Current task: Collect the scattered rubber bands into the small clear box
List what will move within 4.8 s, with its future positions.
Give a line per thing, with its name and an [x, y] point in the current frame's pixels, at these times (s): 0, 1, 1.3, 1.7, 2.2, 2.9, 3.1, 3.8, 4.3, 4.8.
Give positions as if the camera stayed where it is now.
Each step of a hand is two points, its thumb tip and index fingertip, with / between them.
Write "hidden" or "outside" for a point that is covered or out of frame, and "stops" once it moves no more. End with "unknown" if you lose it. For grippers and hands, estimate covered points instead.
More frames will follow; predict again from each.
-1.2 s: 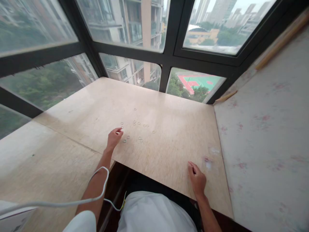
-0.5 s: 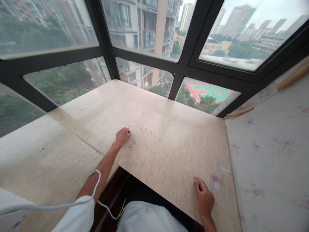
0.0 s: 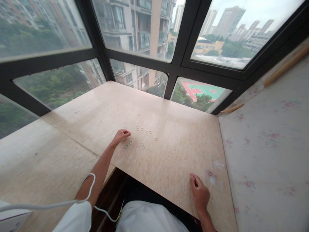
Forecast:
small rubber band: [130, 134] [208, 167] [218, 172] [220, 173] hidden hidden hidden hidden hidden hidden
small rubber band: [138, 130] [138, 130] [138, 130] [138, 130] [138, 130] [138, 130] [137, 130] [137, 133] [147, 137] [181, 154]
left hand: [131, 134]/[129, 136] [209, 166]/[205, 165] [218, 171]/[218, 170] [220, 173]/[220, 173] [174, 151]/[175, 151] [160, 164]/[163, 163] [158, 162]/[161, 162] [157, 163]/[160, 162] [159, 162]/[159, 166] [160, 162]/[162, 162]
right hand: [192, 177]/[191, 175] [193, 176]/[190, 173] [193, 177]/[190, 178] [194, 178]/[191, 178] [194, 177]/[190, 173] [142, 135]/[142, 132] [137, 133]/[138, 131] [136, 134]/[136, 134] [146, 138]/[147, 138] [181, 154]/[180, 154]

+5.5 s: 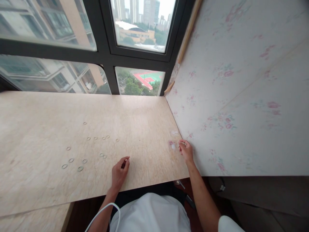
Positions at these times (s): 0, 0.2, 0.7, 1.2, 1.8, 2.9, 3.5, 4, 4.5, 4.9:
small rubber band: [69, 148] [69, 148] [69, 148] [69, 148] [68, 153] [149, 141] [177, 139] hidden hidden hidden
left hand: [129, 160]/[129, 159] [130, 162]/[130, 160] [107, 155]/[109, 153] [61, 152]/[63, 151] [66, 153]/[65, 154] [148, 138]/[146, 140] [177, 139]/[179, 140] [170, 137]/[171, 139] [134, 153]/[135, 155] [121, 166]/[124, 163]
right hand: [179, 142]/[180, 142] [180, 143]/[180, 141] [159, 157]/[162, 165] [160, 154]/[164, 164] [160, 153]/[163, 164] [162, 150]/[164, 161] [165, 150]/[165, 160] [166, 149]/[165, 159] [164, 151]/[164, 160] [149, 147]/[152, 155]

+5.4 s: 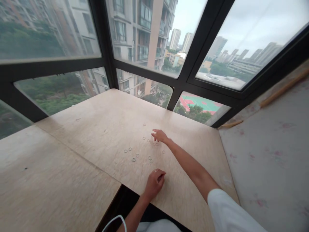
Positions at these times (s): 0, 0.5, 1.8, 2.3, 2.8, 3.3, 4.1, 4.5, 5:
small rubber band: [144, 124] [145, 126] [185, 159] [223, 196] [241, 199] [238, 198] hidden hidden hidden
left hand: [162, 176]/[166, 175] [161, 176]/[165, 175] [165, 174]/[167, 174] [167, 174]/[167, 172] [168, 174]/[167, 172] [168, 173]/[167, 172] [156, 161]/[156, 158] [164, 154]/[163, 152] [164, 154]/[163, 155]
right hand: [152, 134]/[152, 131] [145, 129]/[146, 126] [187, 160]/[185, 161] [226, 197]/[222, 197] [244, 198]/[237, 195] [241, 199]/[233, 193] [207, 191]/[200, 189] stops

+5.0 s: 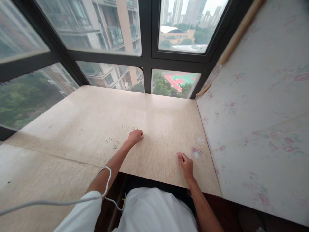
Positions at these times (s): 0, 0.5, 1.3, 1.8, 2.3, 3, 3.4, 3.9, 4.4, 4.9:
small rubber band: [143, 136] [150, 139] [181, 145] [200, 150] [197, 149] hidden hidden hidden hidden hidden
small rubber band: [136, 128] [136, 128] [136, 128] [136, 128] [136, 128] [136, 128] [136, 128] [140, 129] [152, 133] [187, 150]
left hand: [142, 135]/[142, 137] [150, 139]/[149, 141] [182, 145]/[180, 145] [198, 151]/[200, 152] [191, 152]/[195, 151] [148, 153]/[150, 151] [147, 155]/[150, 153] [147, 155]/[149, 154] [148, 154]/[150, 153] [150, 153]/[151, 153]

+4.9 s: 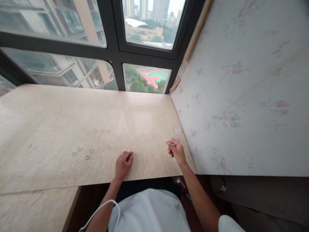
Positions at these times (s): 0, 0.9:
right hand: [168, 143]/[167, 144] [184, 142]/[185, 143]

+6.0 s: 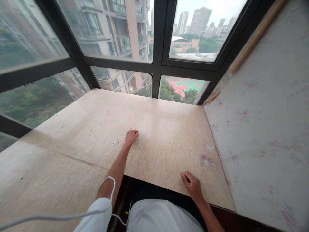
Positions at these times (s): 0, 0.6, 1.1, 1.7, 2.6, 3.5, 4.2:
small rubber band: [141, 132] [141, 133] [148, 131] [181, 146] hidden hidden hidden
left hand: [137, 133]/[139, 133] [140, 133]/[140, 133] [148, 132]/[146, 134] [178, 147]/[176, 147] [186, 153]/[186, 154] [152, 166]/[155, 165] [151, 166]/[155, 165]
right hand: [182, 174]/[182, 179] [181, 170]/[181, 176] [181, 170]/[182, 176] [183, 168]/[183, 176] [185, 168]/[185, 176] [135, 129]/[137, 130] [136, 131]/[137, 132]

